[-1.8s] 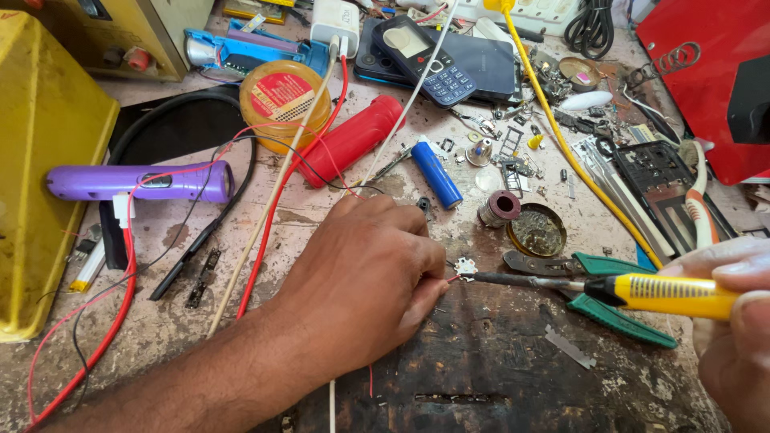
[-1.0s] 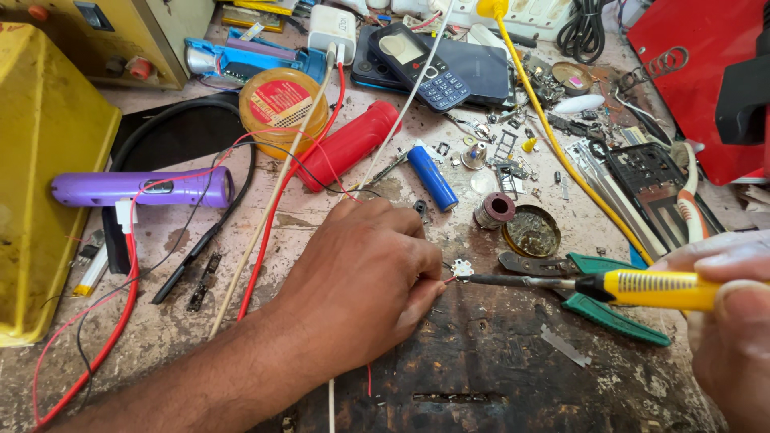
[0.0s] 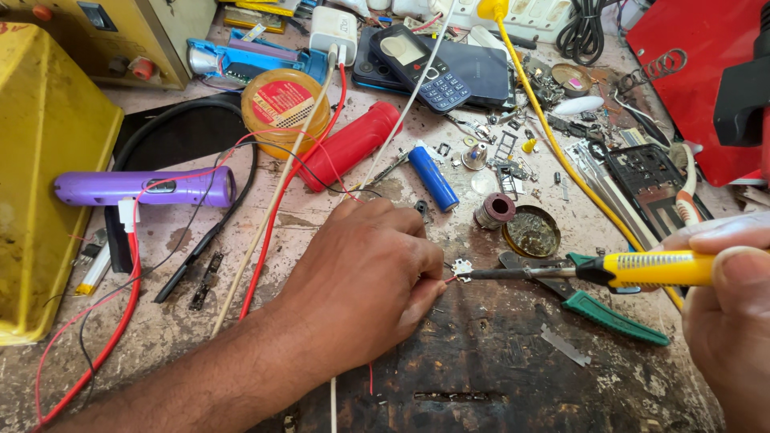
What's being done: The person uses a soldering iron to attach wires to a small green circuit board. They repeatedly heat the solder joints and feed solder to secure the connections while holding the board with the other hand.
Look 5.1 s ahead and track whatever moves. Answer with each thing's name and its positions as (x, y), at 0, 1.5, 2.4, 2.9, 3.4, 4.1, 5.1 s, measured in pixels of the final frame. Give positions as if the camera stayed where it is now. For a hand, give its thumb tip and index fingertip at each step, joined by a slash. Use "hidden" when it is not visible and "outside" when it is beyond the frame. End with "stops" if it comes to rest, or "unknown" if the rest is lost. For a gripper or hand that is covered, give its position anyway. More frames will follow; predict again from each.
yellow soldering iron: (650, 268) (651, 263) (679, 257) outside outside outside outside
white star LED board with short wires: (462, 269) (462, 271) (464, 271) (468, 273) (485, 271) (491, 250) (522, 265)
left hand: (440, 288)/(428, 283) (440, 290)/(428, 283) (439, 291)/(429, 286) (443, 293)/(429, 288) (451, 288)/(444, 276) (452, 267)/(443, 256) (480, 284)/(472, 266)
right hand: (745, 265)/(706, 273) (744, 250)/(705, 257) outside/(733, 258) outside outside (759, 29)/(768, 35) (519, 292)/(516, 242)

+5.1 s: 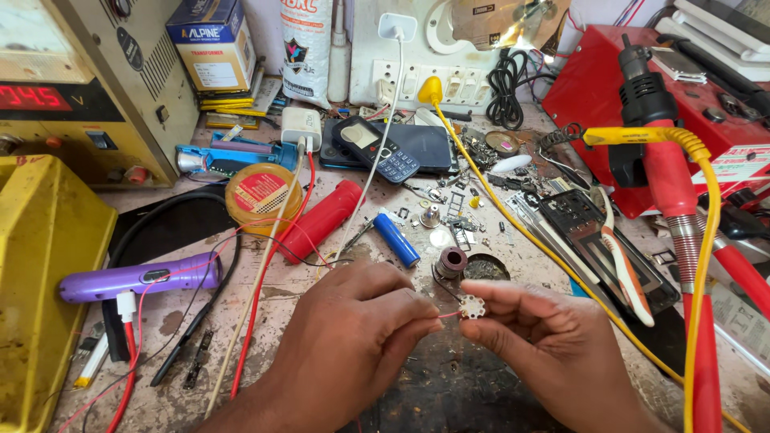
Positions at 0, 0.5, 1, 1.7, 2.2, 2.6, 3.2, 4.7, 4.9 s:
white star LED board with short wires: (472, 308) (462, 302) (445, 310) (436, 308) (433, 304) (431, 302) (427, 297) (392, 285) (393, 301)
left hand: (433, 329)/(425, 314) (403, 283)/(394, 274) (392, 301)/(386, 293) (385, 289)/(379, 290) (365, 253)/(366, 244) (366, 254)/(366, 245) (435, 318)/(423, 277) (414, 299)/(398, 308) (413, 312)/(401, 331)
right hand: (477, 332)/(469, 288) (483, 334)/(483, 292) (485, 321)/(490, 297) (422, 312)/(432, 300) (413, 310)/(424, 303) (409, 317)/(418, 311) (449, 244)/(444, 253) (423, 301)/(410, 291) (430, 336)/(423, 329)

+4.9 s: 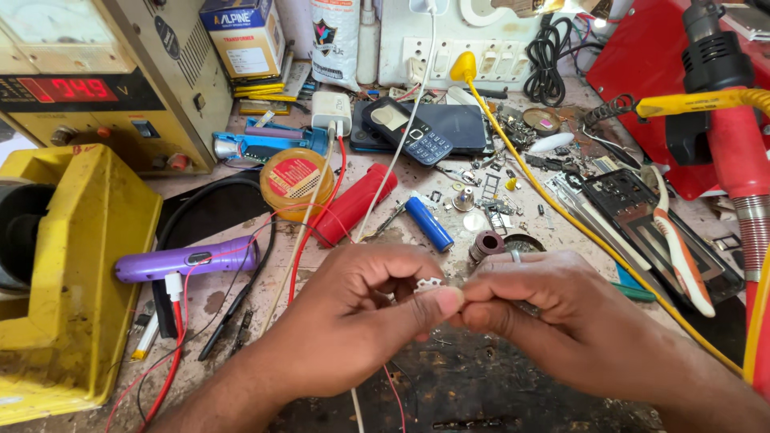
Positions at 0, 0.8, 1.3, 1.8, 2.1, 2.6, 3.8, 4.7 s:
white star LED board with short wires: (428, 285) hidden hidden hidden hidden hidden hidden (432, 350)
small green circuit board: (389, 220) (389, 220) (389, 220) (421, 241) (442, 255) (433, 304) (456, 323) hidden
blue cylindrical battery: (428, 224) (428, 224) (431, 219) (435, 227) (469, 274) (474, 274) (483, 270) (483, 270)
thin white LED strip with wires: (388, 342) (388, 342) (388, 342) (379, 332) (384, 341) (403, 217) (426, 228) (426, 228)
left hand: (450, 296)/(438, 316) (433, 305)/(431, 302) (351, 187)/(374, 193) (398, 224)/(419, 222) (413, 255)/(423, 254) (400, 274)/(398, 268) (399, 311)/(394, 305) (493, 359)/(486, 358)
right hand: (468, 321)/(460, 314) (469, 302)/(472, 303) (442, 230)/(448, 209) (425, 239)/(419, 217) (455, 273)/(453, 241) (453, 328)/(450, 320) (459, 368)/(463, 322) (521, 364)/(514, 339)

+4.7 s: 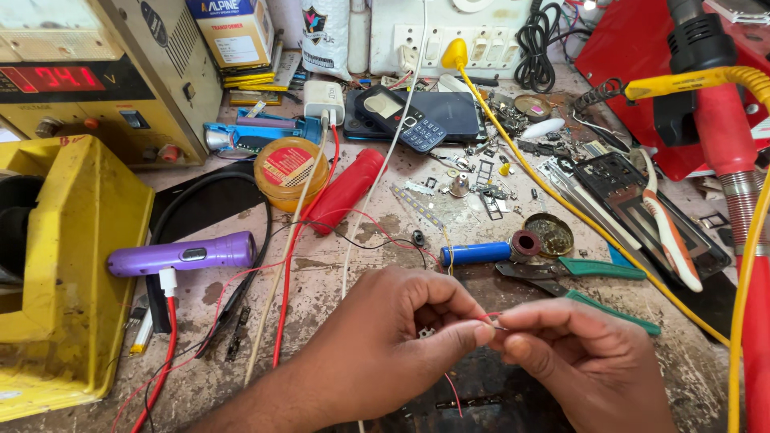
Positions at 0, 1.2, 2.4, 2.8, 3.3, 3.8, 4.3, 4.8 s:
yellow soldering iron: (656, 85) (656, 85) (656, 85) (656, 85) (656, 85) (656, 85) (631, 71) (766, 193)
small green circuit board: hidden hidden hidden (459, 304) (459, 304) (452, 300) (450, 301) (443, 293)
left hand: (485, 337)/(479, 337) (468, 326)/(464, 316) (472, 331)/(462, 325) (463, 335)/(455, 322) (440, 347)/(427, 336) (434, 345)/(418, 336) (428, 344)/(416, 334) (426, 336)/(416, 330)
right hand: (513, 345)/(506, 321) (495, 322)/(493, 311) (498, 329)/(504, 287) (489, 318)/(490, 289) (477, 305)/(464, 284) (605, 156)/(646, 120) (609, 79)/(627, 64) (746, 186)/(729, 190)

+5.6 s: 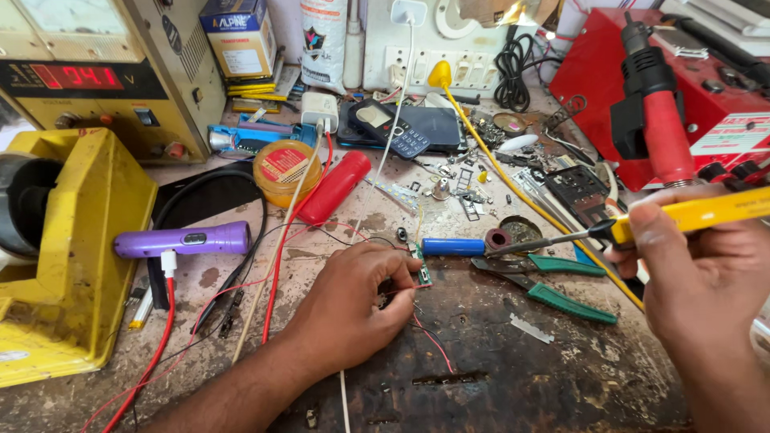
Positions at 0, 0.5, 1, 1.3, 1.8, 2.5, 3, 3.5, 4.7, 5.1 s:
yellow soldering iron: (656, 223) (599, 288) (578, 291) (572, 289) (569, 289) (565, 297) (557, 308) (562, 316) (530, 289) (569, 298)
right hand: (648, 210)/(644, 211) (592, 277)/(597, 261) (568, 285)/(572, 271) (560, 283)/(565, 268) (554, 285)/(560, 270) (546, 296)/(552, 276) (546, 304)/(551, 286) (553, 308)/(563, 290) (516, 296)/(511, 275) (561, 293)/(561, 272)

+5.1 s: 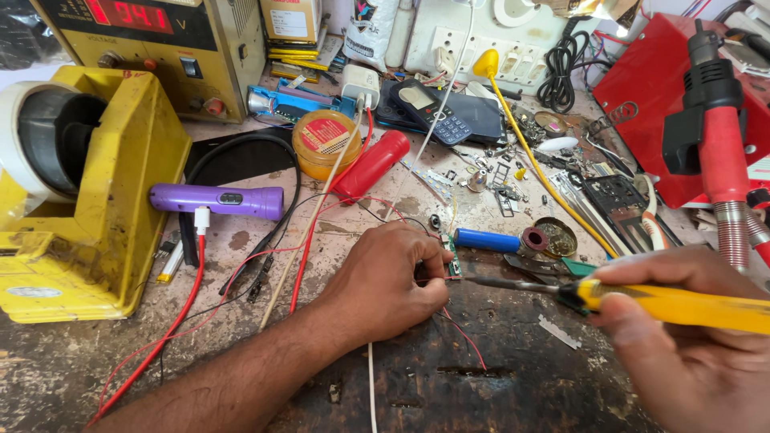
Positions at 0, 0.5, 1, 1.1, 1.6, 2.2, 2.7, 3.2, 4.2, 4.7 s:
yellow soldering iron: (632, 300) (684, 305) (693, 302) (692, 301) (706, 305) (686, 314) (534, 284) (543, 277) (524, 279) (543, 276)
left hand: (436, 283)/(427, 284) (440, 287)/(432, 284) (461, 288)/(449, 282) (465, 283)/(449, 279) (458, 290)/(449, 283) (464, 308)/(456, 300) (467, 295)/(457, 291) (468, 291)/(462, 286) (458, 290)/(464, 286) (465, 283)/(464, 278)
right hand: (615, 295)/(616, 273) (689, 295)/(687, 295) (700, 290)/(694, 284) (700, 289)/(697, 281) (722, 294)/(713, 278) (697, 315)/(696, 288) (495, 305)/(515, 279) (495, 295)/(526, 268) (481, 304)/(502, 272) (496, 296)/(522, 267)

